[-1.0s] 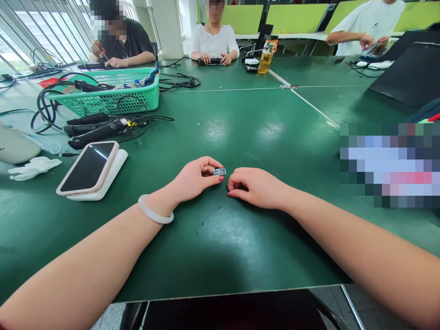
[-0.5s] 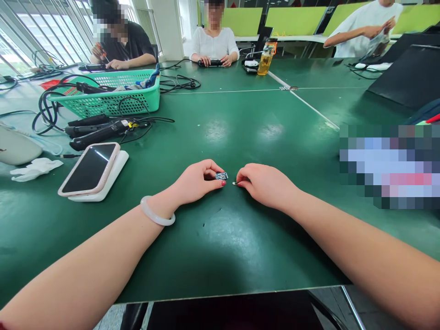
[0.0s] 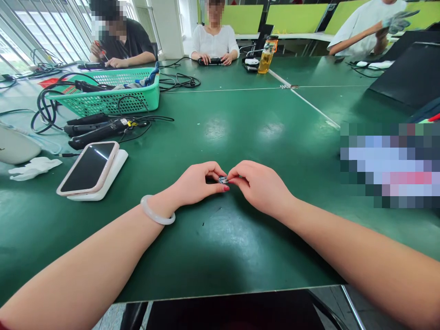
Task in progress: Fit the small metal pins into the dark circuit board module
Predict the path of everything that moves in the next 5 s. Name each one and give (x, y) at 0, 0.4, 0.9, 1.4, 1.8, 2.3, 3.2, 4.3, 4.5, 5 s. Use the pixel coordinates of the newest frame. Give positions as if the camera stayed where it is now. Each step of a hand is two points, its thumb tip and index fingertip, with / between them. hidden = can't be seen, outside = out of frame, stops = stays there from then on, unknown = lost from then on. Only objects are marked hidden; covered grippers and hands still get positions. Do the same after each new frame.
small dark circuit board module: (223, 180) (223, 180) (222, 173) (221, 171) hidden hidden hidden (220, 171) (224, 172) (226, 173)
left hand: (229, 190)/(225, 181) (229, 190)/(225, 182) (226, 179)/(225, 170) (229, 174)/(233, 169) (168, 155)/(171, 150) (149, 161)/(148, 157) (199, 155)/(202, 150) (223, 174)/(226, 164) (226, 177)/(229, 164) (226, 179)/(231, 166)
right hand: (234, 177)/(231, 182) (232, 178)/(229, 183) (230, 178)/(230, 172) (222, 178)/(230, 177) (236, 166)/(241, 171) (235, 173)/(234, 178) (234, 181)/(231, 178) (230, 177)/(225, 178) (231, 175)/(228, 174) (231, 175)/(233, 171)

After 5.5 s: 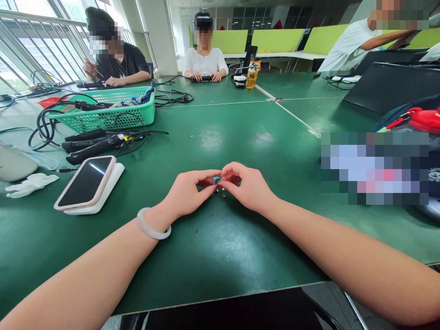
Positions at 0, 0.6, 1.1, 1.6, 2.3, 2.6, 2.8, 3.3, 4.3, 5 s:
left hand: (216, 187)/(223, 174) (215, 187)/(222, 172) (218, 195)/(221, 171) (213, 185)/(215, 175) (213, 181)/(213, 174) (213, 181)/(213, 174) (213, 181)/(213, 174) (213, 182)/(214, 174) (219, 187)/(212, 180) (215, 180)/(209, 178)
right hand: (221, 184)/(223, 180) (220, 184)/(222, 180) (219, 187)/(219, 184) (222, 185)/(218, 182) (220, 190)/(219, 195) (224, 186)/(222, 191) (228, 182)/(225, 188) (228, 183)/(222, 185) (220, 179)/(220, 181) (228, 181)/(225, 180)

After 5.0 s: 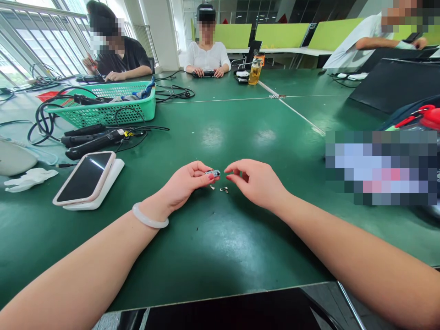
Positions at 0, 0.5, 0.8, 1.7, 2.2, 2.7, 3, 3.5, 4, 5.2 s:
small dark circuit board module: (214, 173) (215, 177) (217, 182) (216, 188) (207, 174) (204, 171) (205, 172) (212, 181) (212, 180) (203, 169)
left hand: (216, 177)/(210, 175) (219, 183)/(214, 177) (220, 190)/(213, 181) (221, 197)/(214, 187) (211, 181)/(204, 175) (210, 177)/(201, 172) (211, 179)/(203, 173) (218, 188)/(212, 180) (218, 187)/(211, 180) (208, 173)/(200, 169)
right hand: (229, 179)/(226, 178) (228, 188)/(229, 192) (232, 181)/(231, 187) (230, 185)/(222, 190) (215, 190)/(217, 189) (213, 184)/(216, 187) (219, 181)/(219, 185) (220, 176)/(217, 181) (220, 179)/(217, 180) (212, 188)/(205, 174)

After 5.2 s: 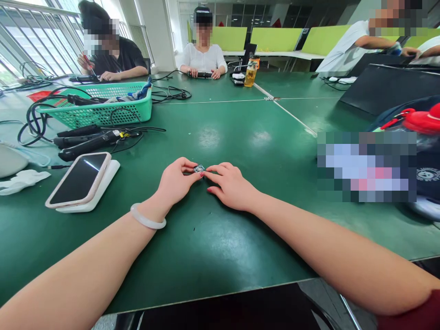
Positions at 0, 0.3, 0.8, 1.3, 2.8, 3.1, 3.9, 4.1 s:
small dark circuit board module: (199, 170) (199, 169) (202, 169) (207, 175) stops
left hand: (204, 174)/(197, 170) (204, 173)/(196, 169) (207, 175)/(199, 171) (213, 181)/(204, 177) stops
right hand: (209, 189)/(202, 175) (207, 187)/(202, 182) (213, 183)/(211, 185) (214, 177)/(213, 179) (215, 178)/(213, 179) (214, 178)/(213, 179) (221, 186)/(220, 184) (220, 192)/(220, 192)

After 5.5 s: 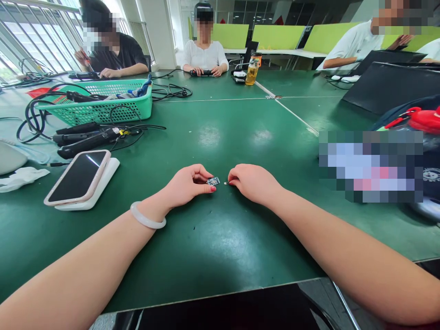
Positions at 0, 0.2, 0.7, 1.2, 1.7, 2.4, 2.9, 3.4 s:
left hand: (217, 191)/(211, 181) (216, 191)/(211, 182) (217, 194)/(211, 185) (216, 190)/(211, 182) (216, 187)/(213, 179) (215, 183)/(215, 178) (215, 180)/(215, 176) (214, 179)/(213, 177)
right hand: (232, 180)/(232, 185) (232, 178)/(231, 183) (221, 182)/(219, 186) (223, 180)/(219, 180) (218, 185)/(218, 183) unknown

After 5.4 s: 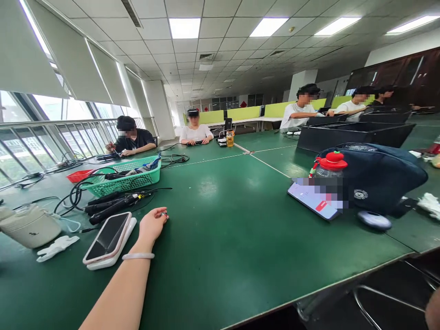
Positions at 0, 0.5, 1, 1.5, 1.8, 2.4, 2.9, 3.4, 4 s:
left hand: (166, 215)/(167, 209) (167, 215)/(167, 208) (149, 220)/(153, 217) (153, 220)/(151, 217) (153, 219)/(152, 217) (166, 213)/(168, 208) (214, 213)/(217, 206) (211, 206)/(213, 200) (205, 204)/(208, 200)

